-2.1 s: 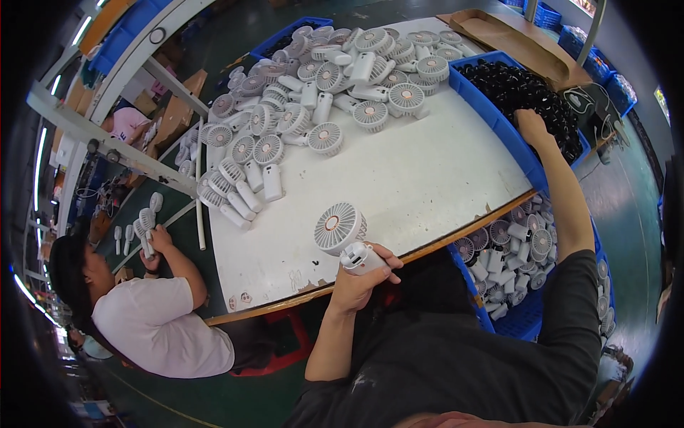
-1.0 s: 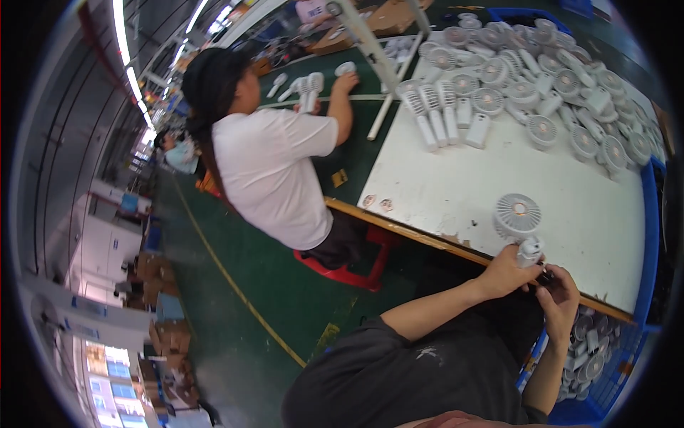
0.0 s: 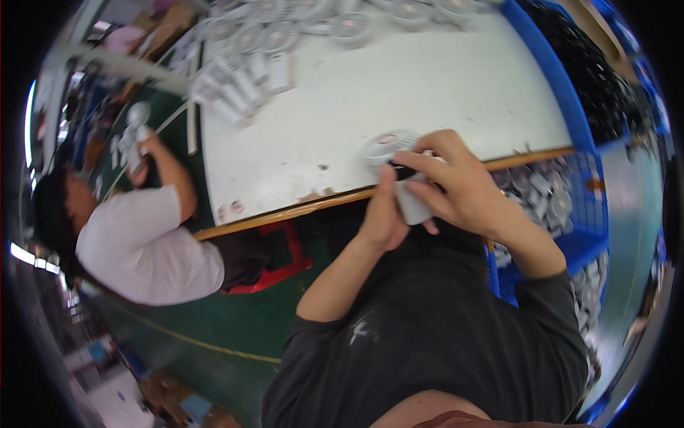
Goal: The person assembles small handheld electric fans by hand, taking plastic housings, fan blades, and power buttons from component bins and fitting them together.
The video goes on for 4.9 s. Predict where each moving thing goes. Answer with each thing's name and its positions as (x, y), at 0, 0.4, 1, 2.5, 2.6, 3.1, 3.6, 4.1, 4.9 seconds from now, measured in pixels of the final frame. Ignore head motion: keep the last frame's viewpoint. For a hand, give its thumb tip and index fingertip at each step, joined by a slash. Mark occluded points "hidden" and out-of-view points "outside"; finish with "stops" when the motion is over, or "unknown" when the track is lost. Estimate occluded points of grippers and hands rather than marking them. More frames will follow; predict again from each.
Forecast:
white handheld fan: (400, 173) (409, 172) (463, 179) hidden hidden hidden hidden hidden hidden
white handheld fan: (278, 51) (278, 51) (278, 51) (278, 51) (278, 51) (284, 50) (422, 163) (431, 155) (388, 152)
small black plastic cap: (402, 170) (409, 172) (472, 190) hidden hidden hidden hidden hidden hidden
left hand: (374, 161)/(428, 159) (383, 157)/(433, 150) (451, 205)/(422, 138) (383, 177)/(379, 153) (335, 127)/(317, 105) (303, 72)/(279, 66) (395, 159)/(397, 137) (450, 196)/(458, 170) (419, 194)/(420, 177)
right hand: (418, 189)/(405, 158) (421, 197)/(410, 159) (457, 213)/(437, 182) (556, 207)/(555, 204) (532, 202)/(529, 199) (472, 196)/(469, 189) (414, 207)/(417, 181) (504, 144)/(498, 131) (561, 71)/(559, 66)

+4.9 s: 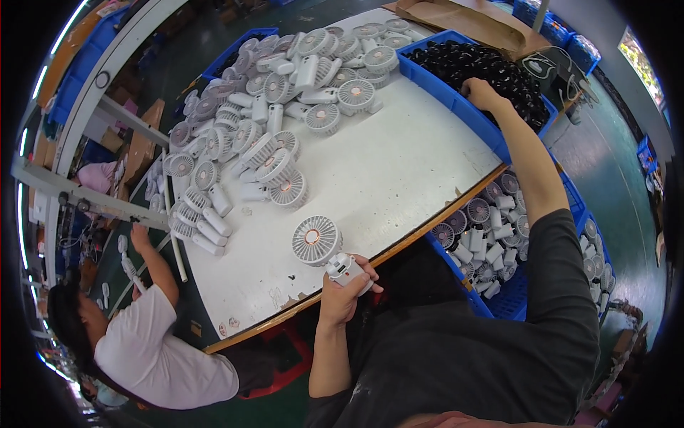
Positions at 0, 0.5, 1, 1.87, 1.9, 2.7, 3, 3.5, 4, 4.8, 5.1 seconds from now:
white handheld fan: (330, 254) (328, 253) (324, 256) (330, 281) (334, 281) (413, 309) (416, 316) (431, 339) (393, 336) (367, 316) (409, 290)
small black plastic cap: hidden hidden hidden hidden hidden (429, 311) (429, 319) (429, 332) (395, 327) (387, 312) (423, 293)
left hand: (369, 275)/(366, 261) (372, 272)/(369, 258) (369, 274)/(365, 257) (351, 289)/(347, 274) (351, 291)/(347, 276) (412, 309)/(406, 289) (413, 316)/(405, 300) (434, 346)/(432, 330) (378, 326)/(412, 308) (382, 317)/(384, 292) (400, 324)/(371, 293)
right hand: (469, 97)/(466, 93) (479, 91)/(477, 89) (480, 89)/(477, 86) (471, 79)/(473, 84) (469, 77)/(470, 82) (431, 309)/(425, 306) (433, 322)/(429, 316) (436, 336)/(434, 332) (407, 330)/(392, 322) (393, 328)/(381, 294) (412, 315)/(388, 291)

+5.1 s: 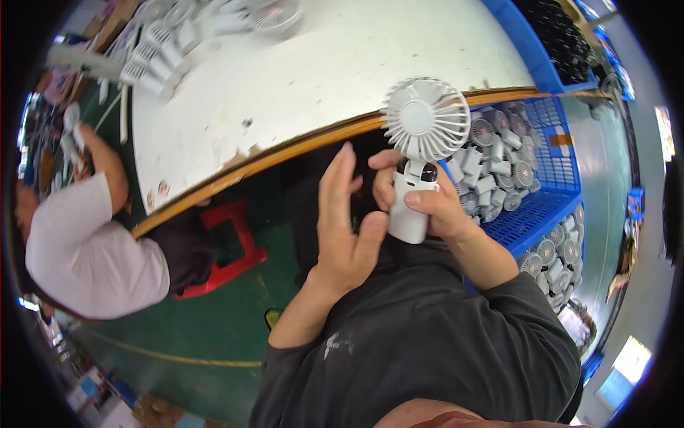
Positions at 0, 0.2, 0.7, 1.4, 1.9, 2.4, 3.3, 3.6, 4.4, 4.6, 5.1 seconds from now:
white handheld fan: (419, 155) (433, 148) (521, 159) hidden hidden hidden hidden hidden hidden hidden hidden
white handheld fan: (264, 18) (264, 18) (264, 18) (274, 26) (377, 126) (363, 118) (314, 111) (317, 116) (321, 136) (326, 134) (429, 112)
small black plastic cap: hidden hidden hidden hidden hidden hidden hidden (373, 125) (345, 136) (347, 141) hidden
left hand: (385, 214)/(350, 158) (380, 202)/(393, 192) (298, 104)/(263, 77) (305, 33)/(251, 10) (303, 115)/(342, 76) (370, 167)/(403, 118) (376, 136)/(366, 124) (365, 136)/(352, 116) (315, 126)/(376, 127) (333, 133)/(369, 120) (392, 171)/(392, 148)
right hand: (410, 201)/(375, 162) (428, 177)/(383, 143) (500, 165)/(498, 157) (488, 172)/(496, 159) (404, 164)/(410, 120) (385, 184)/(382, 153) outside (379, 132)/(372, 119) (363, 149)/(334, 118) (360, 166)/(333, 120) (425, 128)/(385, 108)

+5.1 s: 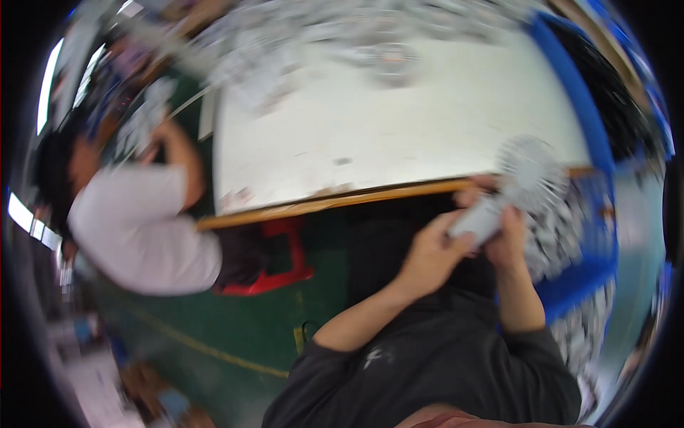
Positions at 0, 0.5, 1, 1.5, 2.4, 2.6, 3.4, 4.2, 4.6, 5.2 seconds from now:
white handheld fan: (511, 193) (562, 231) (558, 235) (561, 222) hidden hidden hidden hidden hidden hidden
white handheld fan: (385, 61) (385, 61) (385, 61) (385, 61) (466, 193) (452, 217) (424, 172) (415, 168) (397, 178) (427, 191)
small black plastic cap: hidden hidden hidden hidden hidden hidden hidden (511, 122) (448, 204) (436, 200)
left hand: (469, 235)/(472, 214) (480, 265)/(485, 241) (445, 226)/(447, 201) (411, 90)/(371, 50) (451, 188)/(455, 141) (440, 169)/(468, 179) (462, 232)/(463, 214) (461, 205)/(452, 186) (439, 203)/(434, 186) (423, 188)/(460, 194)
right hand: (507, 209)/(476, 179) (546, 246)/(538, 211) (548, 253)/(559, 247) (549, 238)/(555, 228) (477, 241)/(486, 210) (454, 266)/(462, 237) (587, 96)/(586, 91) (526, 132)/(516, 116) (454, 221)/(446, 209) (445, 218)/(439, 186)

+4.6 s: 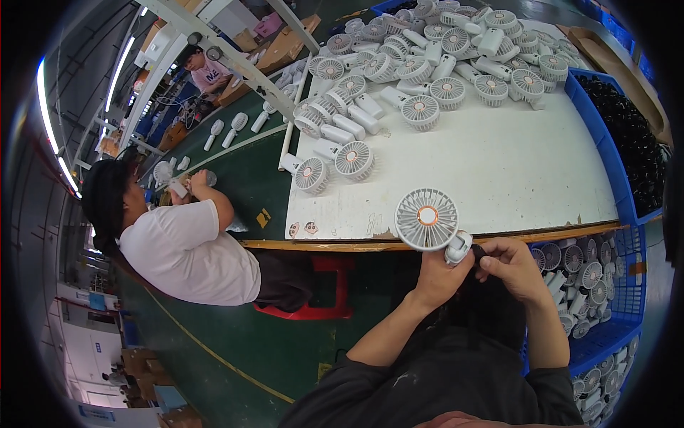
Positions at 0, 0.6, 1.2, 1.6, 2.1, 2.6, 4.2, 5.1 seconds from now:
white handheld fan: (438, 229) (462, 241) (503, 252) (529, 259) (611, 286) (612, 278) hidden hidden
white handheld fan: (303, 172) (303, 172) (303, 172) (303, 172) (303, 172) (315, 169) (481, 236) (453, 231)
small black plastic cap: (478, 253) (467, 246) (505, 269) hidden hidden hidden hidden hidden
left hand: (470, 251)/(467, 237) (457, 237)/(489, 244) (499, 286)/(476, 221) (495, 286)/(499, 262) (331, 189)/(310, 170) (337, 178)/(311, 160) (489, 287)/(502, 256) (478, 273)/(482, 254)
right hand: (482, 267)/(476, 257) (473, 263)/(469, 234) (485, 281)/(481, 258) (523, 278)/(506, 250) (590, 291)/(587, 289) (602, 296)/(613, 288) (561, 226)/(559, 213) (615, 150)/(613, 143)

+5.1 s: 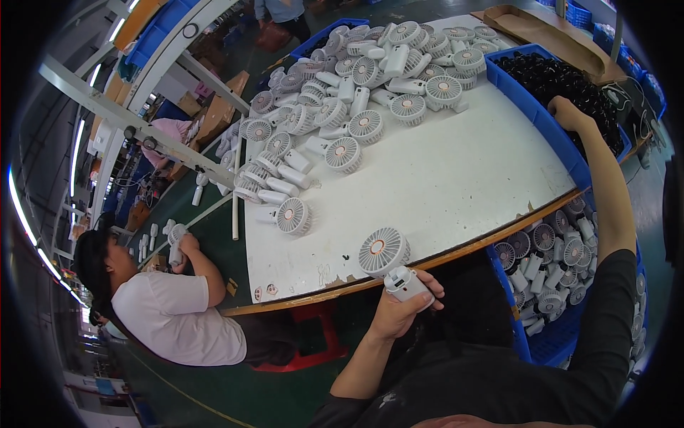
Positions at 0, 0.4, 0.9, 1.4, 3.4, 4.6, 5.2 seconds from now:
white handheld fan: (392, 266) (386, 271) (383, 273) (388, 272) (416, 270) (554, 259) hidden
left hand: (429, 297)/(429, 278) (422, 295)/(420, 277) (420, 296)/(419, 278) (425, 295)/(424, 277) (394, 277)/(427, 259) (467, 318)/(473, 295) (394, 281)/(392, 261)
right hand: (556, 118)/(551, 112) (560, 119)/(553, 120) (559, 114)/(560, 109) (555, 96)/(552, 89) (419, 311)/(414, 279) (541, 273)/(534, 253) (594, 253)/(601, 240)

